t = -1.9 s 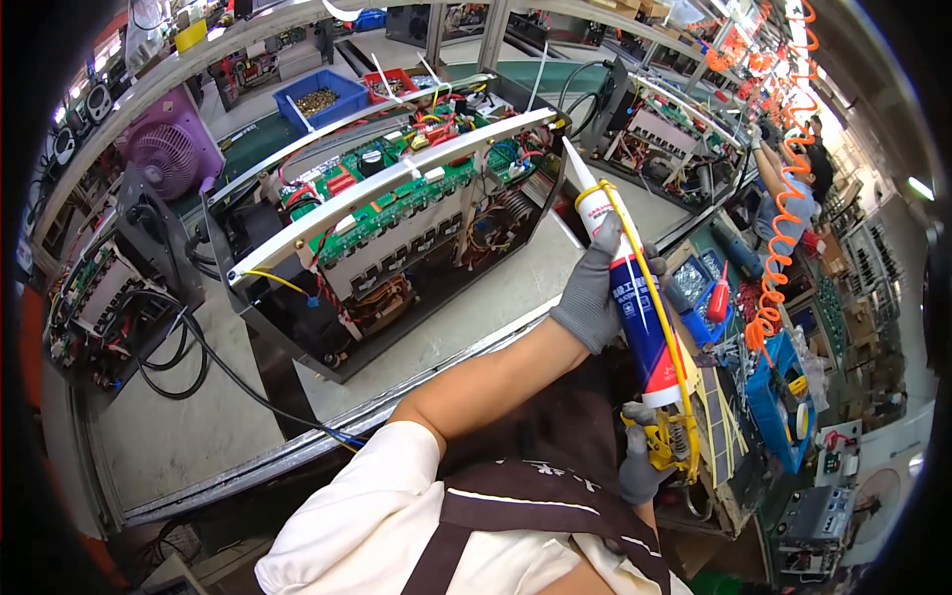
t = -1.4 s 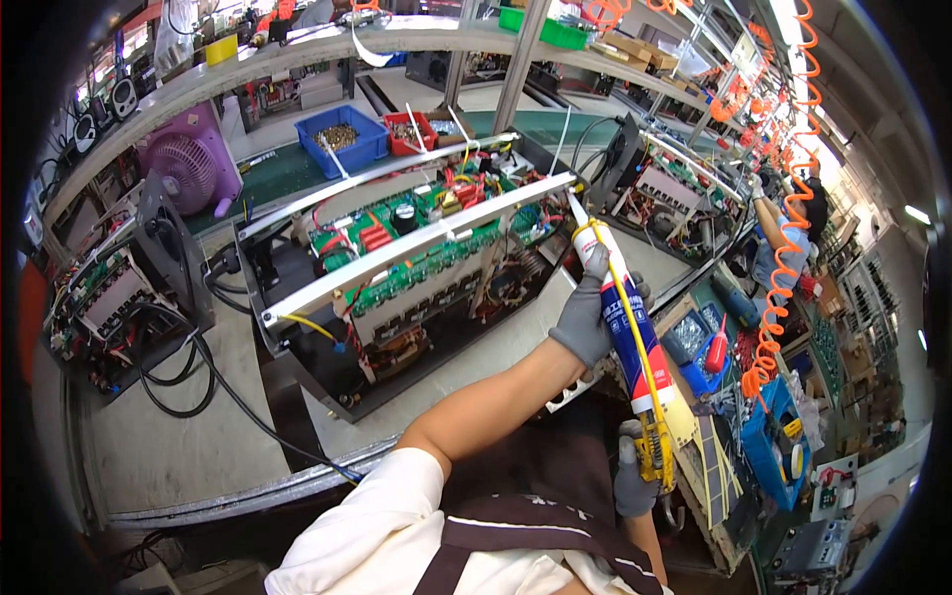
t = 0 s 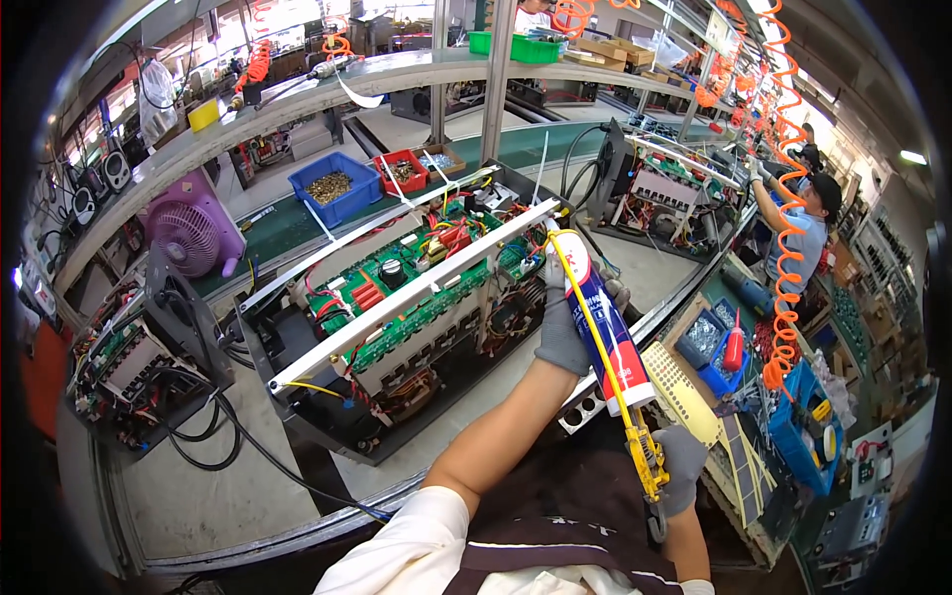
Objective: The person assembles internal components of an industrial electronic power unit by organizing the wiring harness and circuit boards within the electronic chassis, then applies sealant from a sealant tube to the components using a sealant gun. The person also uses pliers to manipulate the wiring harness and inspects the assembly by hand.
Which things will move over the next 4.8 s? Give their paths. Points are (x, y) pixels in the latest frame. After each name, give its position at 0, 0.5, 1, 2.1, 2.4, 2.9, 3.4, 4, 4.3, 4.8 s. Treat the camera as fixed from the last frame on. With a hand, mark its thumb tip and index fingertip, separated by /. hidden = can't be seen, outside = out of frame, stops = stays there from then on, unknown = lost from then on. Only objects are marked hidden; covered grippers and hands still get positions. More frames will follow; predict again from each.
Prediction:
yellow caulking gun with sealant tube: (616, 357) (614, 378) (574, 423) (708, 468) (734, 443) (849, 418) (828, 462) stops
open black welder chassis with circuit boards: (414, 302) (414, 302) (414, 302) (414, 302) (414, 302) (414, 302) (414, 302) (414, 302) (405, 316) (391, 313)
left hand: (547, 255)/(591, 268) (556, 265)/(603, 282) (536, 259)/(587, 280) (637, 318)/(667, 334) (601, 282)/(649, 313) (672, 207)/(648, 197) (596, 200)/(549, 189) (296, 340)/(283, 298) (266, 379)/(271, 353) (262, 385)/(274, 354)
right hand: (642, 450)/(656, 440) (627, 495)/(652, 478) (576, 526)/(621, 507) (696, 544)/(709, 504) (707, 520)/(703, 483) (815, 502)/(800, 499) (807, 506)/(806, 502) (793, 463)/(792, 461) (672, 338)/(668, 326) (556, 259)/(558, 239)

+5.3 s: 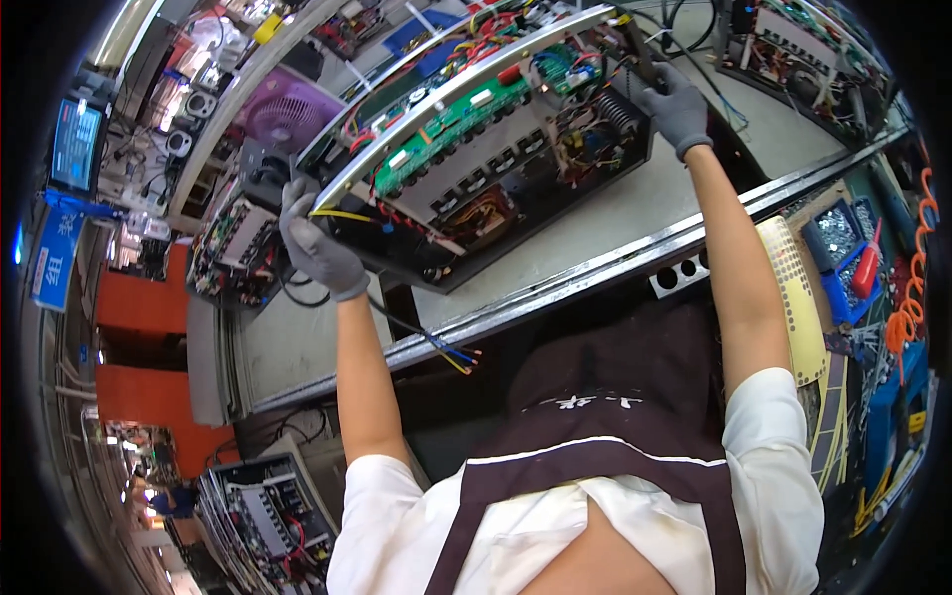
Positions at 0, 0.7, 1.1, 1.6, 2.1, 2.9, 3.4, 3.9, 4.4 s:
open black welder chassis with circuit boards: (476, 149) (472, 156) (475, 160) (476, 171) (476, 158) (507, 119) (508, 116) (499, 135) (499, 132)
left hand: (292, 223)/(313, 198) (278, 199)/(300, 176) (277, 165)/(297, 153) (274, 240)/(295, 221) (272, 220)/(301, 206) (338, 66)/(333, 63) (425, 14)/(440, 45) (406, 15)/(418, 42) (402, 14)/(407, 37)
right hand: (641, 87)/(649, 66) (655, 109)/(662, 92) (656, 143)/(670, 122) (659, 117)/(666, 98) (657, 119)/(667, 97) (701, 182)/(695, 187) (675, 74)/(648, 77) (663, 142)/(650, 133) (639, 172)/(627, 153)

